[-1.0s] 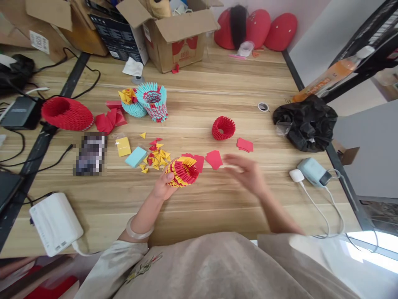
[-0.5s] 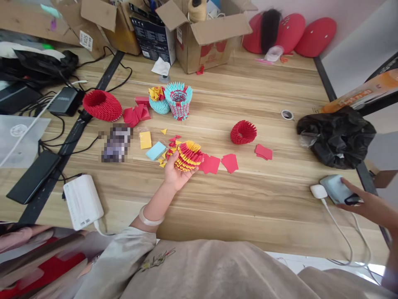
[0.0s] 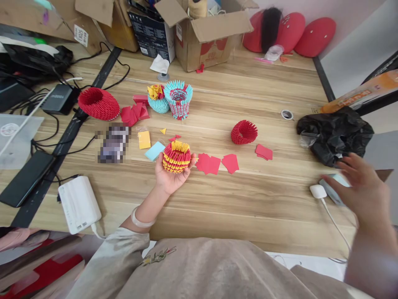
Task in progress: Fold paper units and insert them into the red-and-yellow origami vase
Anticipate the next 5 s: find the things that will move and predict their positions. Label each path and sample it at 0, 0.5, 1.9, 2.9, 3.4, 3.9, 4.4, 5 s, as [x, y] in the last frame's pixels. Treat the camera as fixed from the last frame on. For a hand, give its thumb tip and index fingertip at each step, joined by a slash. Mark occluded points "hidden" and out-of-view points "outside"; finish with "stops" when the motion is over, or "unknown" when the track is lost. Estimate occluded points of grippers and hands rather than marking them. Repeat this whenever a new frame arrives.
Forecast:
red-and-yellow origami vase: [177, 157] [183, 167] [195, 172] [190, 166] [190, 169] [191, 172] stops
yellow folded paper unit: hidden hidden [205, 164] [212, 160] [207, 169] stops
left hand: [163, 148]/[186, 150] [169, 162]/[192, 160] [194, 173]/[197, 163] [182, 161]/[191, 155] [186, 173]/[191, 157] [191, 186]/[194, 160] [193, 183]/[195, 162] [193, 185]/[196, 163]
right hand: [322, 170]/[341, 153] [202, 169]/[205, 167] [204, 168]/[204, 169] [211, 164]/[213, 156] [208, 172]/[210, 167] [209, 172]/[209, 170] stops

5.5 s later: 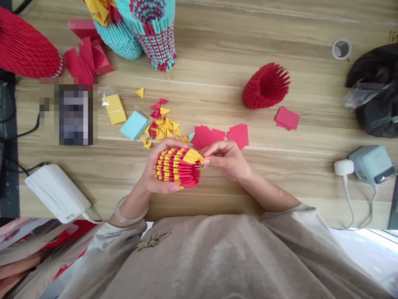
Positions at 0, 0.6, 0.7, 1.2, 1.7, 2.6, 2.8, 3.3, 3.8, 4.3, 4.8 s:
red-and-yellow origami vase: [178, 167] [185, 164] [186, 165] [189, 164] [192, 165] [192, 164] [191, 162] [187, 160] [175, 154] [181, 155] [185, 157]
yellow folded paper unit: [200, 159] [202, 154] [201, 153] [202, 150] hidden hidden hidden hidden hidden hidden hidden
yellow folded paper unit: hidden hidden hidden hidden hidden hidden hidden hidden [203, 135] [212, 150] [214, 148]
left hand: [180, 185]/[183, 148] [194, 182]/[191, 147] [194, 182]/[191, 147] [199, 182]/[194, 148] [200, 178]/[198, 155] [204, 186]/[189, 142] [200, 176]/[188, 149] [192, 166]/[187, 156] [176, 170]/[172, 139] [166, 162]/[184, 146] [173, 159]/[190, 139]
right hand: [203, 163]/[205, 156] [198, 157]/[212, 156] [199, 157]/[213, 157] [201, 153]/[202, 145] [207, 152]/[200, 152] [209, 159]/[199, 159] [202, 138]/[193, 124] [177, 127]/[173, 129] [206, 134]/[206, 130] [217, 155]/[219, 148] [217, 152]/[219, 146]

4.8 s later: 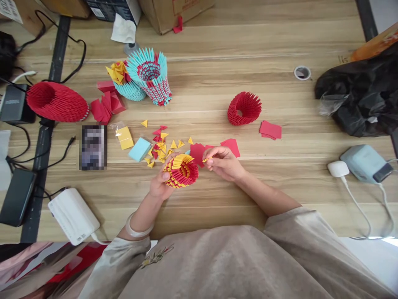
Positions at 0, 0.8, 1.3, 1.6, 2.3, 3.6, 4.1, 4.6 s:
red-and-yellow origami vase: [181, 171] [182, 179] stops
yellow folded paper unit: [205, 161] [199, 171] [198, 170] stops
left hand: [170, 173]/[185, 156] [173, 185]/[183, 164] [176, 186]/[186, 166] [175, 183]/[184, 164] [176, 186]/[185, 165] [174, 184]/[185, 167] [176, 180]/[185, 167] [174, 183]/[185, 166]
right hand: [207, 164]/[208, 159] [202, 173]/[202, 168] [200, 172]/[200, 167] [200, 173]/[200, 168] [199, 174]/[201, 170] [200, 174]/[200, 170] [198, 176]/[199, 172] [198, 177]/[199, 171]

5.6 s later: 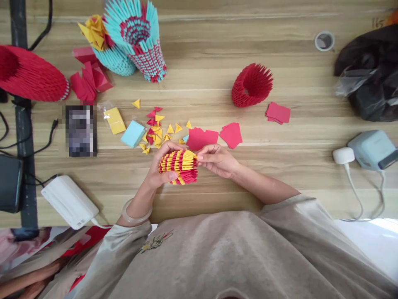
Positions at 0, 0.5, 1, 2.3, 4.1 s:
red-and-yellow origami vase: [178, 166] [181, 167] [178, 167] [180, 166] [188, 192]
yellow folded paper unit: [195, 156] [195, 157] [196, 161] [195, 158] [205, 191]
left hand: [176, 176]/[182, 151] [173, 175]/[183, 153] [171, 163]/[181, 152] [180, 172]/[182, 152] [189, 202]/[189, 198]
right hand: [198, 159]/[199, 156] [200, 159]/[200, 156] [199, 165]/[199, 159] [193, 163]/[200, 158] [225, 201]/[213, 199]

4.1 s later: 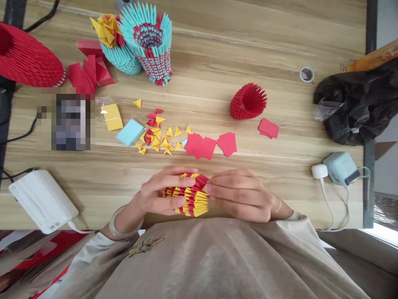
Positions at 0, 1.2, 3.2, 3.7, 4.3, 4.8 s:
yellow folded paper unit: [205, 194] [209, 198] [207, 192] [207, 191] [209, 190] [210, 188]
left hand: [187, 206]/[190, 201] [187, 213]/[193, 196] [187, 209]/[191, 213] unknown
right hand: [224, 205]/[212, 203] [227, 205]/[211, 203] [210, 199]/[211, 197] [212, 196]/[211, 195] [211, 196]/[216, 184] [212, 194]/[215, 183]

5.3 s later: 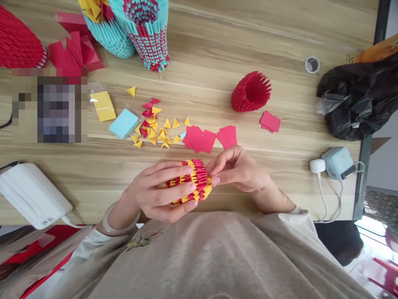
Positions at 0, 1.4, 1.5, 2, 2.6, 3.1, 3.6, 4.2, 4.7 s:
red-and-yellow origami vase: [189, 182] [188, 175] [188, 173] [182, 175] [186, 167] [189, 172] [183, 173] [180, 195] [183, 191]
left hand: [186, 194]/[192, 205] [191, 184]/[193, 193] [191, 182]/[194, 190] [181, 196]/[181, 153] [182, 176]/[184, 148] [189, 182]/[186, 151] [190, 188]/[187, 152] [192, 191]/[188, 179] [177, 183]/[181, 187]
right hand: [211, 185]/[215, 175] [204, 179]/[213, 170] [202, 176]/[211, 169] [204, 163]/[202, 156] [202, 155]/[202, 163] [204, 159]/[199, 166] [317, 165]/[328, 152] [203, 150]/[196, 148] [173, 123]/[167, 124]

